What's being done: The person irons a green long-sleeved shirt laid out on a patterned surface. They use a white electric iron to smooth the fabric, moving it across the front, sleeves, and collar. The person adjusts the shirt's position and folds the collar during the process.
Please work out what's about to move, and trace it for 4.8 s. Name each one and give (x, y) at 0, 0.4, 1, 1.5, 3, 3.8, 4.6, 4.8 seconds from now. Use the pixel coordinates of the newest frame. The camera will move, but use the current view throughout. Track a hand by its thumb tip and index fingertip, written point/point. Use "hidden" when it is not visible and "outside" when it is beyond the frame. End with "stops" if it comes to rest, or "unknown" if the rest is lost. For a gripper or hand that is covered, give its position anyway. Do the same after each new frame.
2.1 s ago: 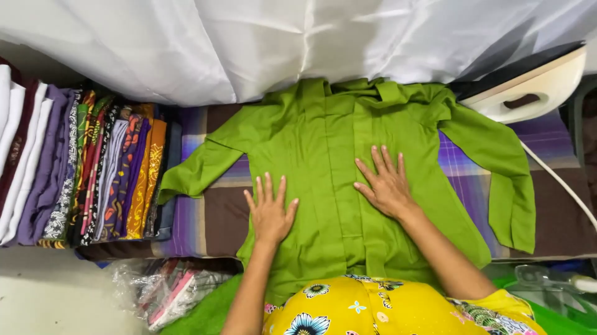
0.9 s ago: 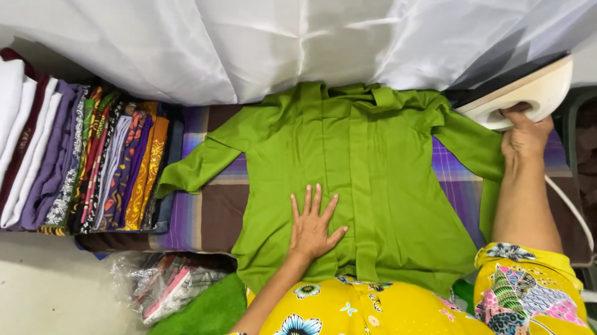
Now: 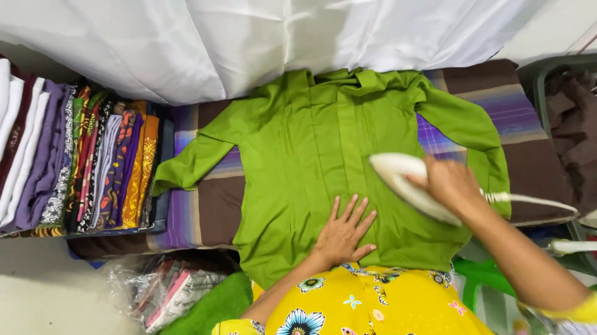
white electric iron: (415, 187) (409, 133) (503, 249) (483, 277) (386, 176) (378, 128) (362, 138) (363, 134)
left hand: (375, 247)/(376, 214) (374, 248)/(375, 213) (374, 248)/(377, 213) (374, 246)/(378, 212) (304, 208)/(287, 184) stops
right hand: (406, 177)/(426, 173) (397, 113)/(419, 112) (500, 226)/(517, 218) (491, 257)/(493, 226) (380, 160)/(380, 139) (374, 104)/(376, 88) (357, 115)/(361, 97) (358, 106)/(365, 93)

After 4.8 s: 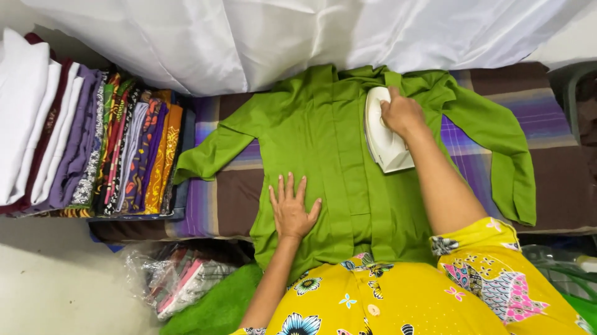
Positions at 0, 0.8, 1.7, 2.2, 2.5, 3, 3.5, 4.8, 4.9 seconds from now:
white electric iron: (387, 130) (403, 220) (338, 166) (319, 147) (308, 185) (298, 150) (287, 192) (412, 204) (427, 204)
left hand: (319, 201)/(305, 178) (320, 201)/(306, 179) (289, 192)/(271, 182) (269, 204)/(266, 210) (270, 206)/(266, 212) (273, 220)/(267, 222) (257, 252)/(253, 266) (340, 202)/(336, 187) (362, 209)/(354, 183)
right hand: (383, 102)/(389, 90) (405, 213)/(398, 189) (326, 152)/(325, 135) (306, 133)/(304, 118) (298, 180)/(287, 164) (283, 135)/(281, 120) (272, 188)/(263, 168) (407, 193)/(403, 170) (424, 187)/(421, 165)

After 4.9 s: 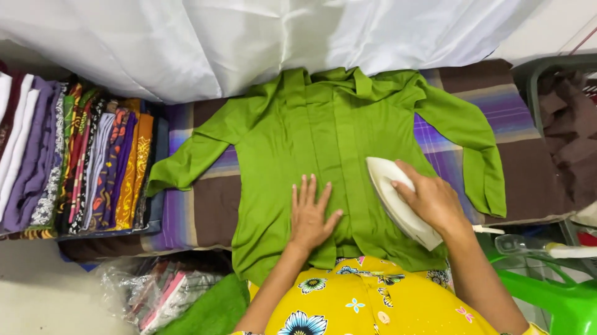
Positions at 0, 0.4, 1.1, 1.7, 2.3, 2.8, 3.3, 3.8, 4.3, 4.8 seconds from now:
white electric iron: (402, 202) (392, 148) (440, 192) (431, 204) (424, 152) (417, 198) (413, 152) (450, 241) (586, 83) (528, 70)
right hand: (398, 186)/(395, 164) (385, 128)/(390, 112) (437, 171)/(447, 155) (429, 189)/(432, 168) (419, 133)/(429, 119) (413, 184)/(414, 164) (406, 136)/(412, 120) (444, 229)/(442, 209) (590, 88)/(580, 78) (511, 88)/(545, 72)

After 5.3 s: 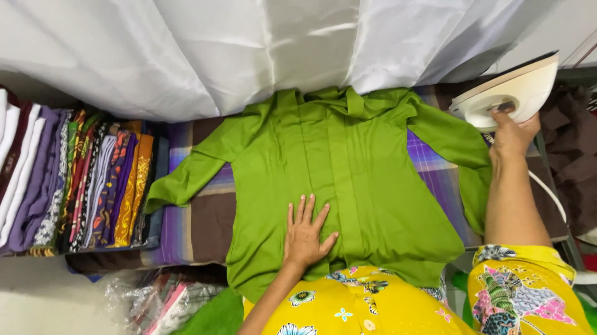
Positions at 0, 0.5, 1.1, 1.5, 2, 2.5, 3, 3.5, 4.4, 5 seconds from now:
white electric iron: (508, 92) (496, 100) stops
green long-sleeved shirt: (326, 186) (326, 186) (328, 185) (327, 182) (324, 162) (324, 164) (324, 163) (322, 162) (317, 165) (322, 164)
left hand: (337, 232)/(329, 203) (278, 210)/(276, 203) (262, 183)/(259, 186) (247, 168)/(245, 167) (237, 124)/(237, 132) (251, 161)/(229, 142) (362, 241)/(363, 213) (356, 260)/(383, 236) (318, 269)/(319, 252) (228, 214)/(218, 215)
right hand: (492, 109)/(515, 95) (427, 181)/(429, 176) (401, 156)/(411, 157) (399, 142)/(401, 140) (388, 96)/(391, 96) (392, 128)/(401, 116) (410, 136)/(426, 139) (433, 177)/(448, 168) (343, 223)/(341, 201) (329, 257)/(309, 256)

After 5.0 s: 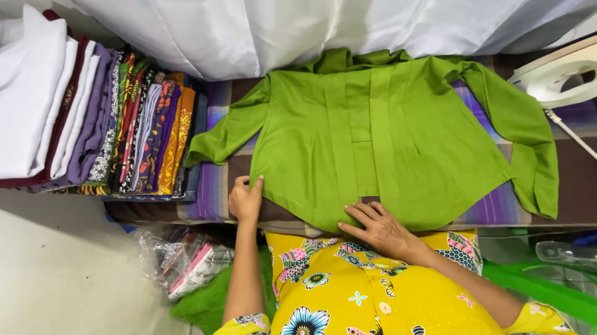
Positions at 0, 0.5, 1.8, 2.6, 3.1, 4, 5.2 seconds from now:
white electric iron: (560, 77) (560, 77) (560, 77) (560, 77) (562, 76) (466, 170) (467, 202)
left hand: (259, 180)/(249, 181) (254, 180)/(250, 182) (361, 234)/(359, 212) (386, 233)/(391, 211) (388, 240)/(403, 205) (388, 238)/(402, 205) (380, 241)/(399, 206)
right hand: (364, 229)/(344, 226) (355, 227)/(351, 228) (375, 229)/(373, 228) (435, 197)/(441, 206) (559, 84)/(588, 72) (446, 159)/(472, 151) (463, 179)/(467, 185)

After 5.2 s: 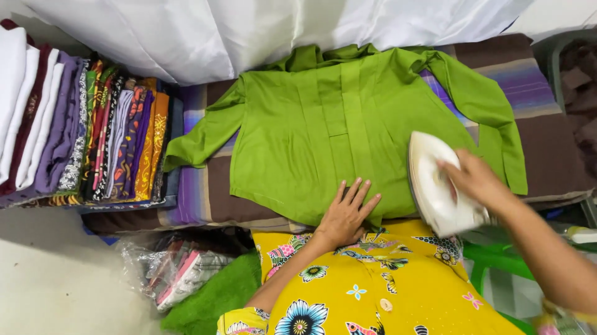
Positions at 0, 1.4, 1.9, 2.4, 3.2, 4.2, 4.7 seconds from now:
white electric iron: (443, 184) (387, 136) (397, 213) (392, 130) (412, 145) (439, 141) (385, 175)
left hand: (366, 232)/(381, 196) (345, 207)/(339, 176) (346, 208)/(340, 177) (345, 208)/(339, 177) (344, 208)/(337, 176) (344, 208)/(337, 176) (339, 229)/(340, 200)
right hand: (439, 164)/(443, 169) (377, 111)/(387, 104) (401, 205)/(408, 191) (384, 106)/(395, 101) (403, 124)/(414, 116) (426, 122)/(449, 114) (379, 164)/(386, 144)

